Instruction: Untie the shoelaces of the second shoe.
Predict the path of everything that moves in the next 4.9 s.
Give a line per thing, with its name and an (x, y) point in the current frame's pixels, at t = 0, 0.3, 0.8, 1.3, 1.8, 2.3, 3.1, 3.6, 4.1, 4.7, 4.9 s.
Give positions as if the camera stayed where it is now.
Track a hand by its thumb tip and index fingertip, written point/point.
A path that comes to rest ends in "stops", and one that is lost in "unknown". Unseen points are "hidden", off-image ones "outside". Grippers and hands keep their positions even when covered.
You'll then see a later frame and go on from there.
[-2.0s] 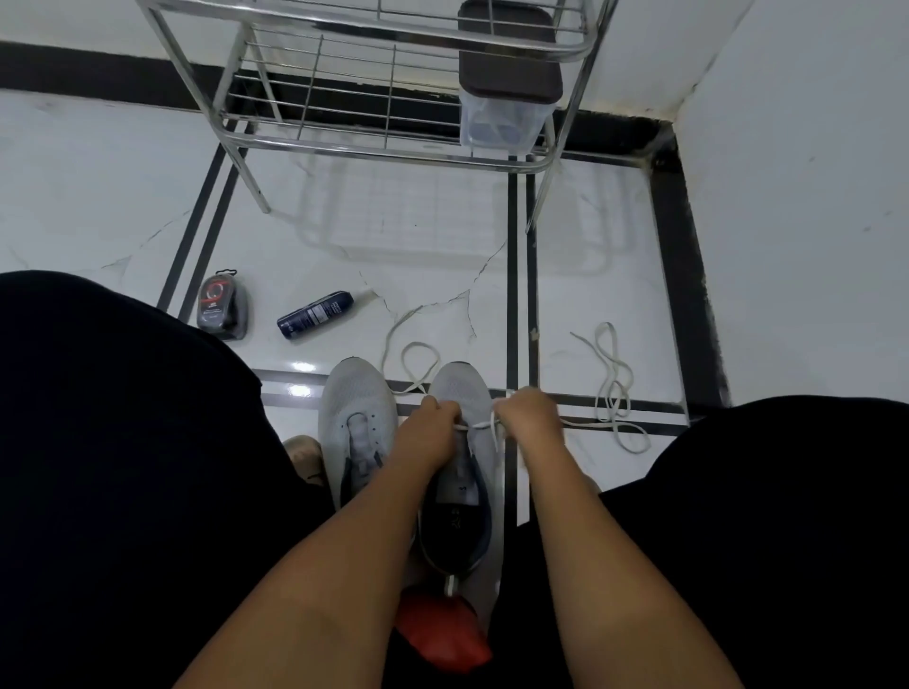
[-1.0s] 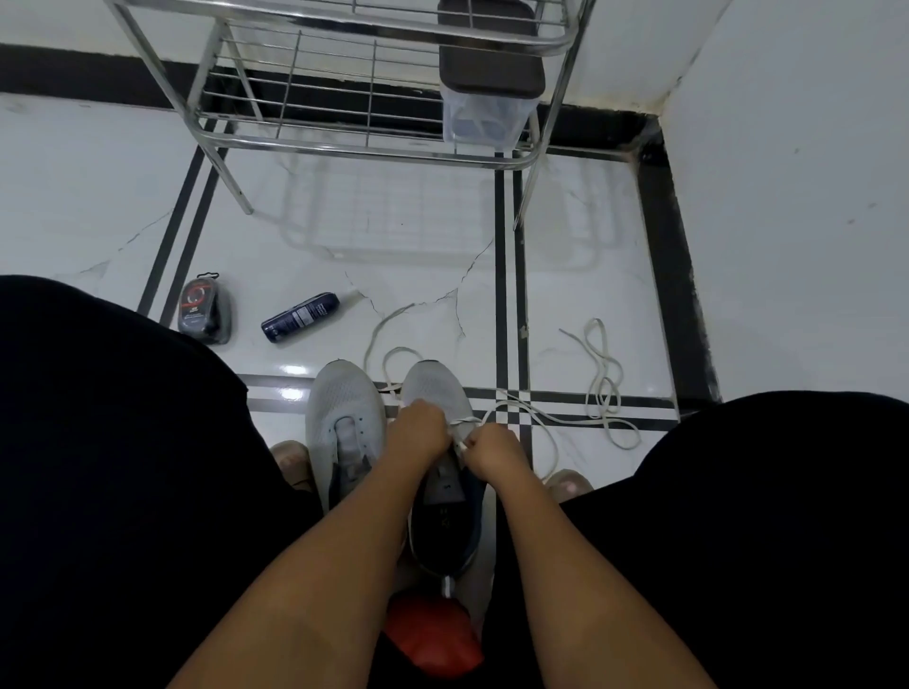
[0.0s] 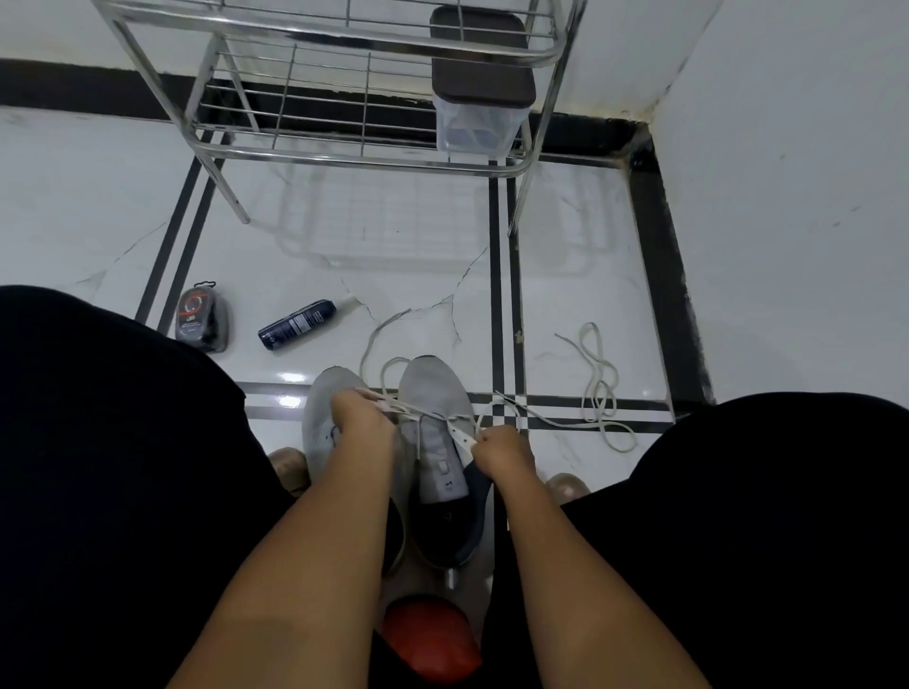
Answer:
grey sneaker: (443, 462) (439, 469) (439, 472) (442, 465) (444, 466) (457, 474) (451, 475) stops
off-white shoelace: (398, 406) (445, 424) (444, 427) (433, 406) (407, 387) (401, 403) (410, 391) (503, 346) (513, 351) (511, 364) (513, 366)
left hand: (367, 393)/(382, 390) (427, 418)/(423, 406) (426, 426)/(428, 416) (434, 405)/(424, 406) (402, 369)/(390, 374) (350, 382)/(371, 393) (417, 443)/(417, 452) stops
right hand: (484, 452)/(474, 456) (466, 451)/(467, 459) (465, 454)/(465, 458) (473, 449)/(475, 446) (475, 451)/(477, 450) (494, 457)/(497, 452) (457, 425)/(447, 422) (499, 370)/(484, 372) (504, 374)/(505, 367) (452, 430)/(452, 436) (457, 425)/(455, 428)

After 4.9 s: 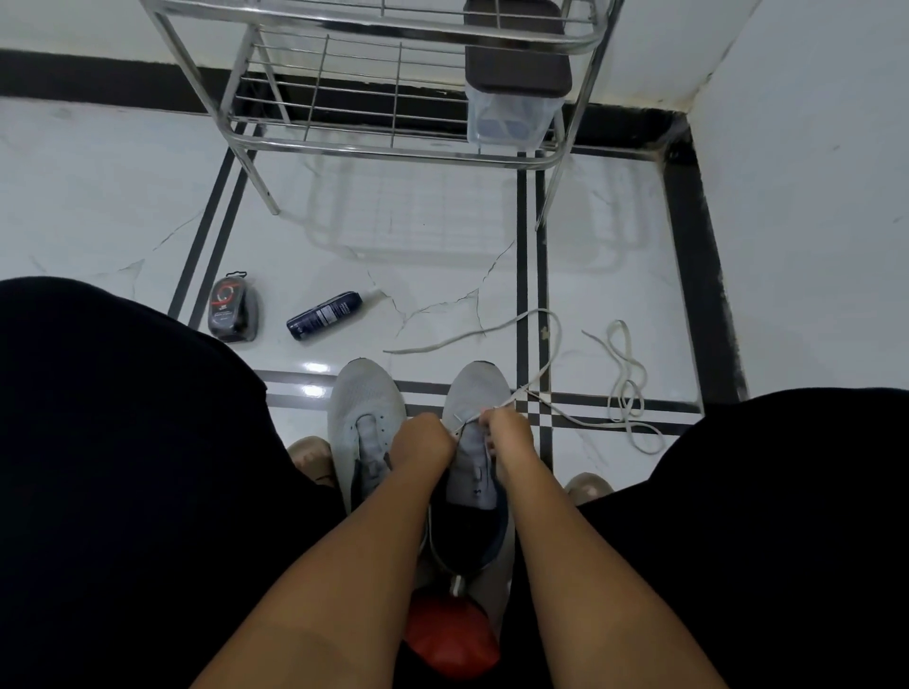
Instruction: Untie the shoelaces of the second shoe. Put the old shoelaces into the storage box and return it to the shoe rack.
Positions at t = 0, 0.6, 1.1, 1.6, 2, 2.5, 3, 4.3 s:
off-white shoelace: (540, 362) (541, 367) (632, 271) (472, 278) (532, 320) (501, 358) (475, 312) (631, 397)
left hand: (440, 436)/(435, 448) (438, 432)/(427, 424) (538, 282)/(526, 310) (350, 194)/(357, 206) (464, 343)/(474, 349) (458, 306)/(466, 304) (404, 273)/(416, 277) (386, 441)/(354, 430)
right hand: (481, 420)/(479, 423) (502, 434)/(499, 450) (754, 231)/(747, 219) (497, 294)/(485, 304) (595, 264)/(581, 286) (533, 311)/(536, 306) (495, 317)/(493, 330) (498, 444)/(503, 442)

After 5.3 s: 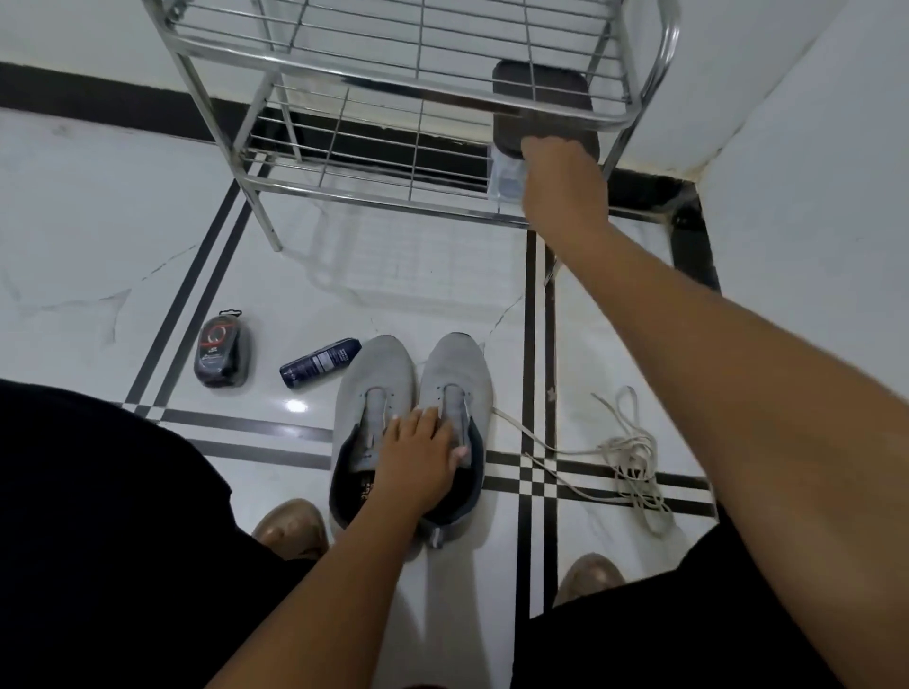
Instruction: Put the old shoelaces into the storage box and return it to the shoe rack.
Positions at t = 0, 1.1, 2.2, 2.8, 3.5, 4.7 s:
grey sneaker: (453, 426) (492, 447) stops
grey sneaker: (369, 426) (384, 411) stops
clear plastic storage box: (518, 168) (550, 391) (495, 372) (493, 379) (519, 393) (547, 385)
dark brown box lid: (544, 111) (601, 345) (610, 441) (603, 424) (630, 450) (669, 441)
bunch of white shoelaces: hidden (556, 408) (493, 370) (493, 375) (510, 398) (594, 432)
left hand: (460, 443)/(450, 417) (524, 364)/(579, 375) (461, 360)/(504, 376) (469, 361)/(487, 366) (480, 377)/(489, 395) (550, 372)/(494, 345)
right hand: (550, 179)/(532, 169) (603, 406)/(592, 364) (621, 482)/(629, 480) (618, 464)/(622, 461) (646, 488)/(652, 484) (583, 438)/(591, 425)

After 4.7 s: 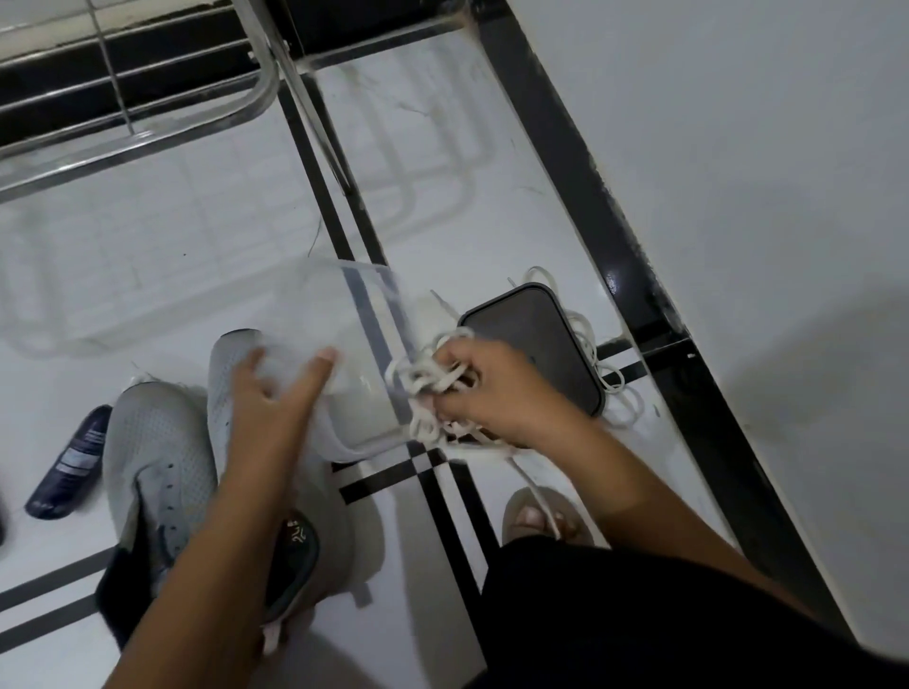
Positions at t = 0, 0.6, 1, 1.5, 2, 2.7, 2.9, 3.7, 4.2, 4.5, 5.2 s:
off-white shoelace: (589, 355) (589, 355) (589, 355) (589, 355) (491, 391) (324, 343) (310, 339) (423, 333) hidden hidden hidden
off-white shoelace: (579, 334) (579, 334) (579, 334) (579, 334) (513, 401) (320, 334) (304, 327) (426, 313) hidden hidden hidden
clear plastic storage box: (348, 358) (296, 339) (304, 325) (305, 304) (452, 355) (313, 345) (293, 346) (434, 345) (464, 349) stops
dark brown box lid: (533, 352) (526, 360) (503, 365) (421, 447) (421, 447) (421, 447) (413, 431) (521, 334) (536, 339) (527, 339) (483, 291)
bunch of white shoelaces: (433, 391) (402, 402) stops
left hand: (331, 346)/(264, 333) (247, 349)/(232, 342) (254, 342)/(234, 334) (246, 322)/(229, 313) (442, 351)/(385, 301) (260, 372)/(294, 345) (213, 374)/(272, 342) (430, 342)/(388, 319) (459, 318)/(432, 306) (446, 317)/(439, 318) (456, 347)/(429, 313)
right hand: (424, 406)/(422, 386) (489, 369)/(522, 339) (509, 374)/(548, 335) (521, 381)/(592, 321) (483, 397)/(471, 375) (484, 383)/(501, 393) (427, 418)/(459, 414) (549, 303)/(531, 329) (578, 317)/(563, 348) (576, 314)/(557, 329) (514, 324)/(501, 317)

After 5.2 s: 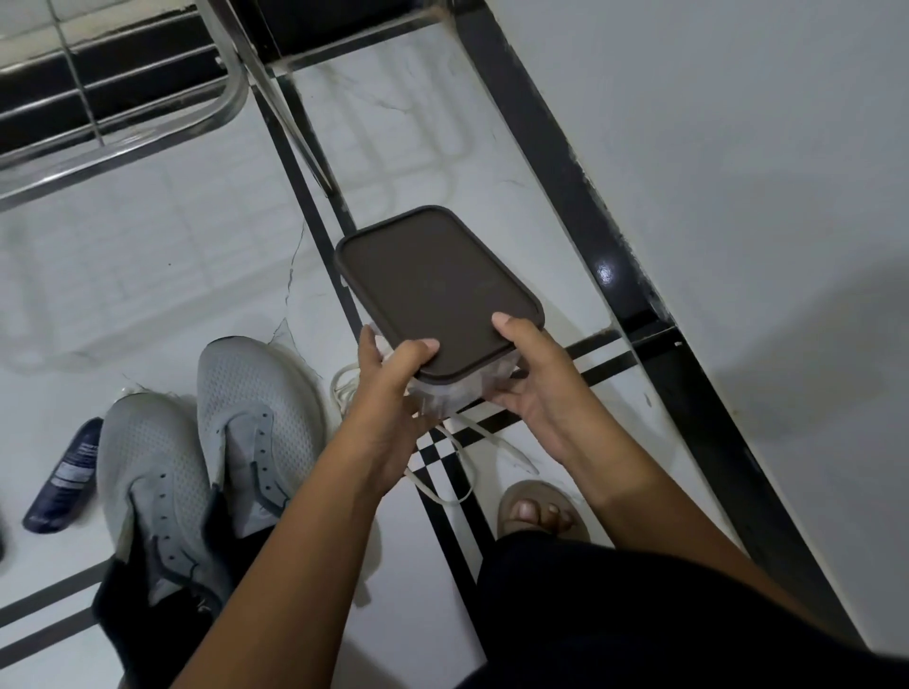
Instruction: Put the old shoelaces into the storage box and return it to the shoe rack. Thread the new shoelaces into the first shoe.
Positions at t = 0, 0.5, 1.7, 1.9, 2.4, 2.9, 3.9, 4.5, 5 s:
grey sneaker: (260, 462) (260, 462) (260, 462) (260, 462) (260, 462) (260, 462) (260, 462) (231, 511) (258, 491)
grey sneaker: (159, 526) (159, 526) (159, 526) (159, 526) (159, 526) (159, 526) (159, 526) outside outside
clear plastic storage box: (443, 348) (411, 349) (162, 298) (69, 213) outside (43, 25) (67, 34) stops
dark brown box lid: (439, 293) (407, 340) outside outside outside outside outside stops
bunch of white shoelaces: (433, 455) (433, 455) (433, 455) (433, 455) (433, 455) (433, 455) (433, 455) (433, 455) (300, 478)
left hand: (438, 346)/(412, 313) (319, 258)/(368, 264) outside/(83, 252) outside outside outside (35, 276)/(61, 286) (251, 568)/(204, 533) (259, 572)/(208, 530)
right hand: (495, 320)/(484, 313) (470, 363)/(458, 327) (134, 208)/(187, 235) outside/(97, 124) outside/(92, 0) outside (203, 175)/(225, 203) (418, 473)/(414, 456) (411, 446)/(401, 431)

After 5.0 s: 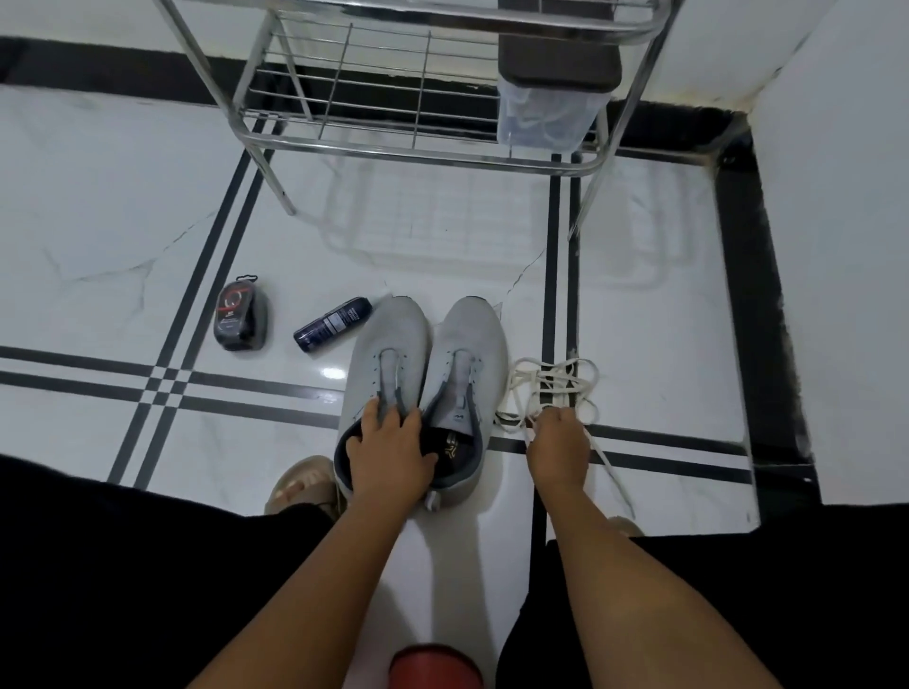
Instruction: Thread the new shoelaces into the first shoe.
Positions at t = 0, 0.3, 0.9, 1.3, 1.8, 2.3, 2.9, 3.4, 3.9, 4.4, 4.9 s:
grey sneaker: (462, 398) (484, 427) (511, 457) stops
grey sneaker: (384, 391) (409, 411) (424, 475) (425, 477) (422, 486) (425, 486) (430, 487) (430, 493) stops
bunch of white shoelaces: (551, 393) (571, 448) (589, 461) (570, 430) (571, 431) (571, 431) (571, 431) (572, 433) (572, 439) (577, 447) (576, 445)
left hand: (436, 448)/(414, 404) (448, 491)/(432, 439) (409, 458)/(388, 454) (400, 445)/(383, 451) (384, 449)/(387, 465) (388, 450)/(391, 470) (394, 452)/(398, 466) (383, 451)/(390, 443) (242, 431)/(221, 418) (361, 446)/(370, 451) (387, 468)/(381, 469)
right hand: (550, 436)/(545, 423) (567, 368)/(557, 360) (496, 337)/(492, 338) (420, 432)/(418, 439) (422, 440)/(423, 449) (424, 442)/(428, 452) (423, 448)/(419, 457) (419, 459)/(412, 454) (457, 474)/(477, 460) (458, 504)/(456, 495) (459, 497)/(458, 492)

